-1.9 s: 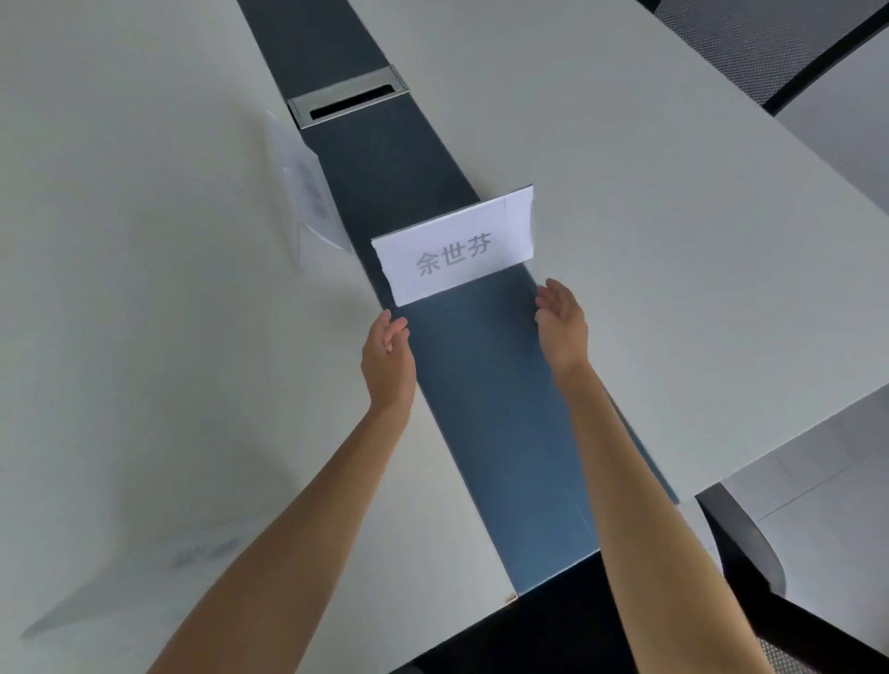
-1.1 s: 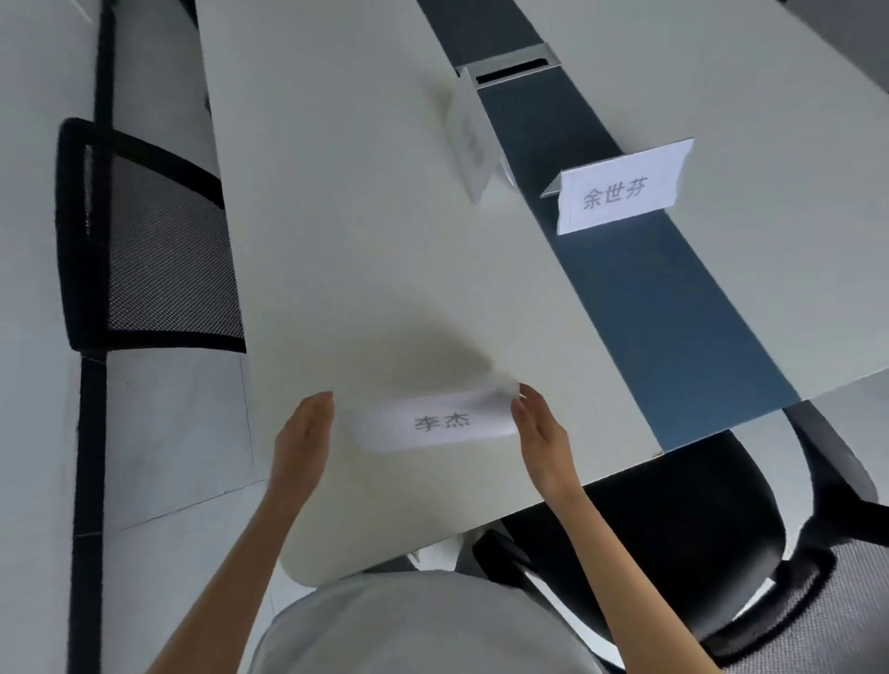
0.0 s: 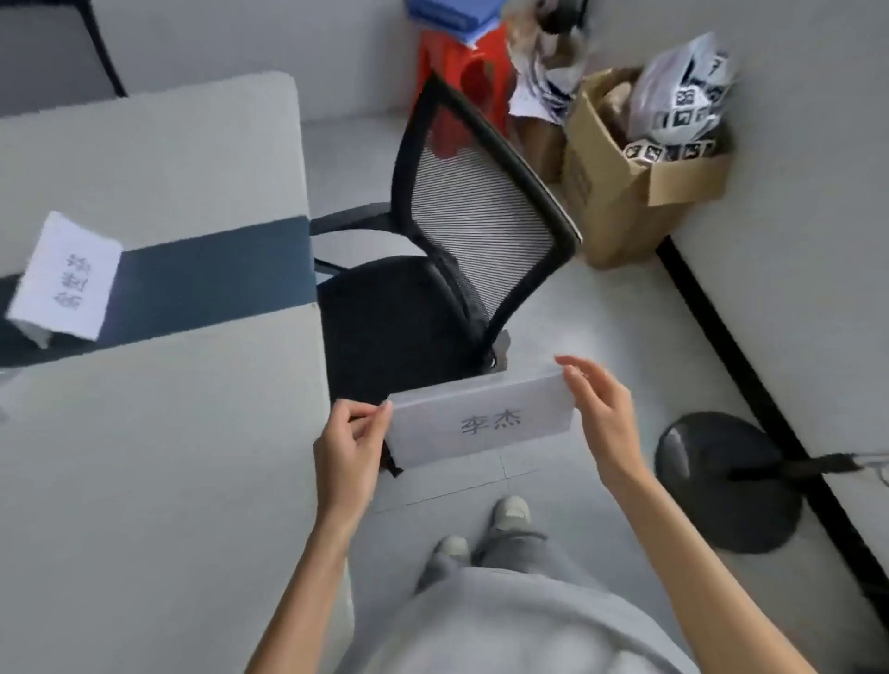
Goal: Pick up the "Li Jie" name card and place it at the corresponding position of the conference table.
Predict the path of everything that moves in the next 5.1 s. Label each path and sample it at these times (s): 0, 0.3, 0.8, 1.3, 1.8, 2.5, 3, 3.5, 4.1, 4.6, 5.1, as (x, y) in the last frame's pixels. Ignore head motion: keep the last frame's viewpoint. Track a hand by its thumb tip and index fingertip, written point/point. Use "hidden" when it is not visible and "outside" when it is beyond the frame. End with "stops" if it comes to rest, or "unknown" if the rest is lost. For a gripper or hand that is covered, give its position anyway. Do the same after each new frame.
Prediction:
Li Jie (李杰) folded name card: (481, 418) (670, 362) (767, 173) (637, 70) outside outside outside (160, 54) (158, 89) (144, 74) outside
left hand: (391, 402)/(382, 420) (597, 314)/(581, 327) (692, 155)/(684, 169) (581, 60)/(576, 69) outside outside outside (192, 52)/(194, 66) (206, 80)/(205, 94) (181, 73)/(178, 77) (12, 72)/(12, 80)
right hand: (562, 367)/(547, 360) (769, 345)/(745, 340) (831, 126)/(809, 130) (673, 46)/(661, 49) outside outside outside (114, 55)/(103, 71) (107, 103)/(99, 120) (104, 92)/(99, 105) outside

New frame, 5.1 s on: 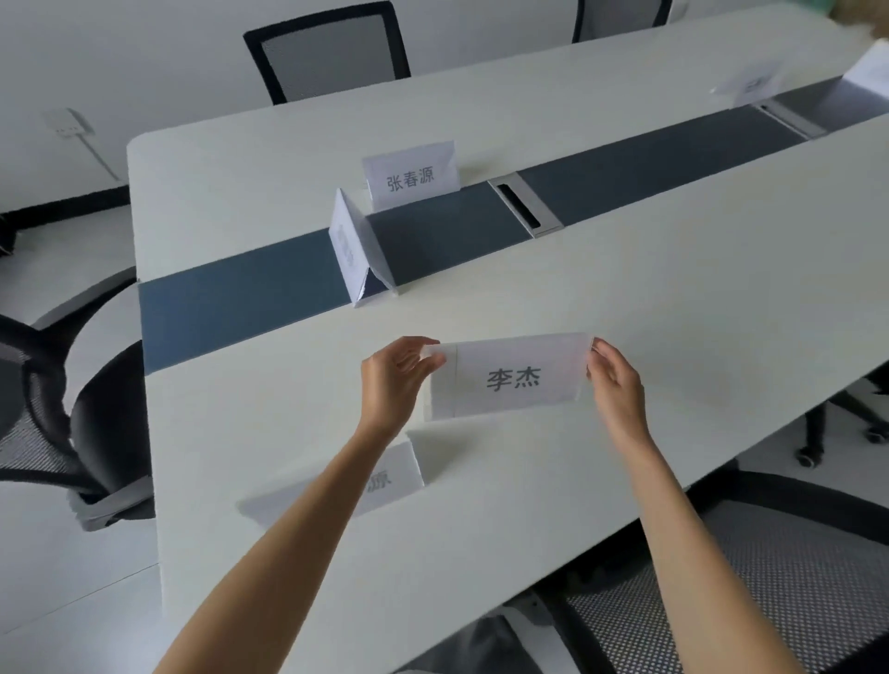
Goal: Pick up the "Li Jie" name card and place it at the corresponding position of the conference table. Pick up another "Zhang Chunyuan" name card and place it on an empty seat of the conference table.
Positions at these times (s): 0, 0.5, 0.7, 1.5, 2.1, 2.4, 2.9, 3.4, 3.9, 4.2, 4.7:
Li Jie (李杰) folded name card: (507, 377) (532, 357) (531, 354) (517, 288) (496, 265) (496, 266) (496, 266) (496, 266) (496, 266) (496, 266) hidden
Zhang Chunyuan (张春源) folded name card: (340, 489) (340, 489) (340, 489) (340, 489) (340, 489) (340, 489) (340, 489) (342, 494) (308, 575) outside outside
left hand: (443, 356)/(438, 347) (476, 348)/(471, 343) (480, 351)/(466, 338) (481, 344)/(463, 315) (463, 323)/(445, 295) (462, 320)/(440, 295) (376, 344)/(394, 330) (230, 543)/(223, 509) (199, 536)/(217, 490) (219, 653)/(254, 624) outside
right hand: (582, 358)/(579, 343) (590, 365)/(589, 338) (587, 368)/(585, 339) (579, 319)/(572, 296) (554, 295)/(546, 272) (552, 297)/(547, 272) (479, 383)/(462, 372) (394, 499)/(392, 433) (351, 598)/(374, 554) outside outside

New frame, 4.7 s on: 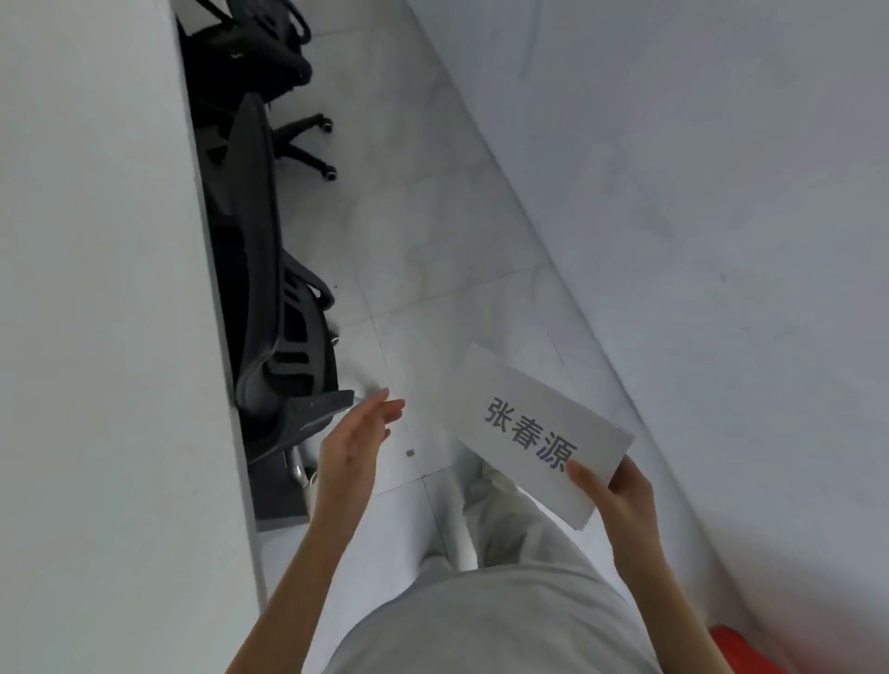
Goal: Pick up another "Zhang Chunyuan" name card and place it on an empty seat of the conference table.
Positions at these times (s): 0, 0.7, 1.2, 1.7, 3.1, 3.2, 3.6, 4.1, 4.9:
Zhang Chunyuan (张春源) folded name card: (535, 434) (509, 86) outside outside outside outside outside outside outside
left hand: (380, 417)/(394, 390) (426, 183)/(436, 163) outside outside outside outside outside outside outside
right hand: (562, 466)/(572, 446) (537, 113)/(540, 101) outside outside outside outside outside outside outside

